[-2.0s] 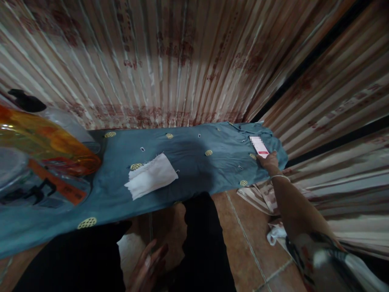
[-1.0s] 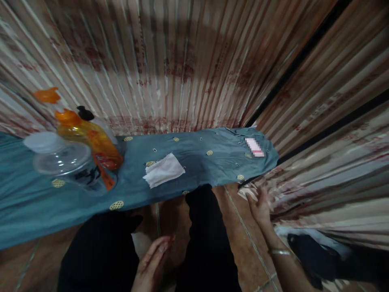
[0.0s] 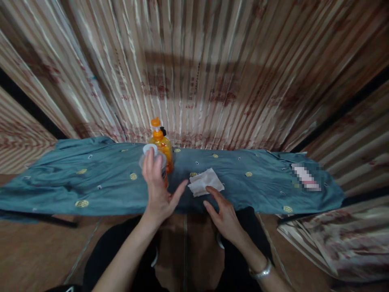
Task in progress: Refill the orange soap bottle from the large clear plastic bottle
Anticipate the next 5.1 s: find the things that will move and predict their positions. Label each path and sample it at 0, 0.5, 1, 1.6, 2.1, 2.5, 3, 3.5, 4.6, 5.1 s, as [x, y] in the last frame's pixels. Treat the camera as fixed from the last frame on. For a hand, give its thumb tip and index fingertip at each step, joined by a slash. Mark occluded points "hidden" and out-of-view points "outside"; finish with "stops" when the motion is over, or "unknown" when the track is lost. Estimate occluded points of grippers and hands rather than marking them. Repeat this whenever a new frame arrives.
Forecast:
white bottle cap: [150, 148] [150, 148] [150, 149] [149, 151] [149, 151] [147, 151] [145, 148] hidden [235, 188] hidden
left hand: [186, 180]/[162, 157] [172, 173]/[139, 155] [168, 174]/[150, 160] [168, 175]/[149, 161] [168, 175]/[149, 160] [169, 174]/[149, 160] [169, 174]/[149, 160] [169, 175]/[149, 160] [168, 176]/[144, 161] [168, 177]/[145, 162]
right hand: [205, 200]/[202, 187] [148, 149]/[162, 147] [144, 153]/[155, 150] [151, 156]/[155, 154] [153, 158]/[152, 152] [152, 158]/[151, 150] [147, 156]/[148, 148] unknown

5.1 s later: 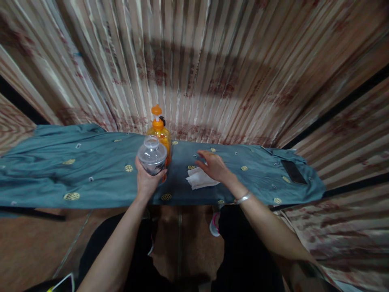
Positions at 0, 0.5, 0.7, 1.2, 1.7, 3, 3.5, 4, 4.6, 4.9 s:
large clear plastic bottle: [153, 159] [154, 159] [154, 159] [160, 158] [161, 162] [169, 154] stops
orange soap bottle: [162, 140] [159, 137] [159, 137] [179, 148] [197, 154] [203, 162] stops
orange pump dispenser head: [157, 116] [157, 118] [158, 118] [182, 117] [208, 124] [213, 135] stops
left hand: [166, 169]/[141, 153] [165, 170]/[147, 157] [165, 170]/[148, 158] [169, 169]/[153, 156] [167, 174]/[142, 158] [204, 180]/[196, 166] stops
right hand: [197, 161]/[195, 153] [153, 132]/[154, 118] [155, 132]/[158, 123] [176, 131]/[179, 126] [197, 137]/[199, 132] [200, 148]/[202, 148] [204, 147]/[207, 144] [205, 149]/[203, 142] stops

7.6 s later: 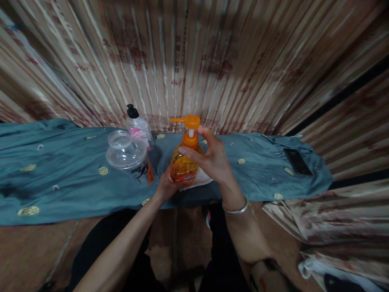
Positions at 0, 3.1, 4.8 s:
orange soap bottle: [185, 164] [189, 162] [196, 158]
orange pump dispenser head: [191, 130] [273, 103] [227, 154]
right hand: [178, 149]/[186, 136] [248, 111]/[256, 95] [186, 179]/[191, 162]

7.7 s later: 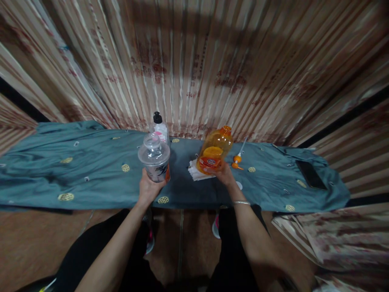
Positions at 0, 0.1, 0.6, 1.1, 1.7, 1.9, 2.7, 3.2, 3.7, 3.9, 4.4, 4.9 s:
large clear plastic bottle: [155, 159] [155, 159] [161, 160] [175, 162] [184, 154] [181, 158] [173, 154] [175, 158] [172, 158] [170, 158] [166, 159] [167, 156]
left hand: [167, 179]/[152, 171] [168, 179]/[152, 171] [174, 182]/[160, 171] [182, 188]/[171, 174] [164, 169]/[176, 170] [161, 170]/[169, 171] [153, 167]/[163, 163] [153, 166]/[158, 165] [151, 166]/[152, 164] [148, 166]/[149, 163] [143, 167]/[143, 162] [146, 165]/[144, 161]
right hand: [202, 168]/[207, 159] [203, 171]/[208, 162] [213, 172]/[221, 162] [164, 187]/[177, 152] [164, 170]/[176, 148] [160, 181]/[173, 155] [204, 162]/[211, 152] [200, 160]/[213, 152] [200, 160]/[212, 149] [199, 160]/[212, 149] [199, 165]/[213, 150] [203, 163]/[212, 148]

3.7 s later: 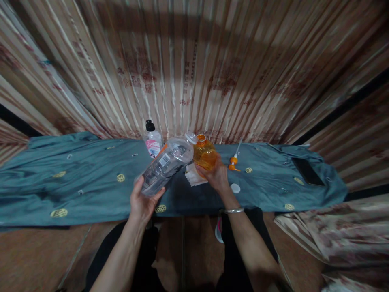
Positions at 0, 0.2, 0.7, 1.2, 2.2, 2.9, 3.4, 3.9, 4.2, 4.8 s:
left hand: [146, 175]/[147, 173] [144, 175]/[144, 172] [138, 177]/[138, 172] [140, 176]/[138, 171] [141, 176]/[139, 171] [143, 174]/[140, 174] [143, 176]/[141, 170] [142, 176]/[141, 171] [142, 177]/[142, 170] [141, 186]/[136, 173]

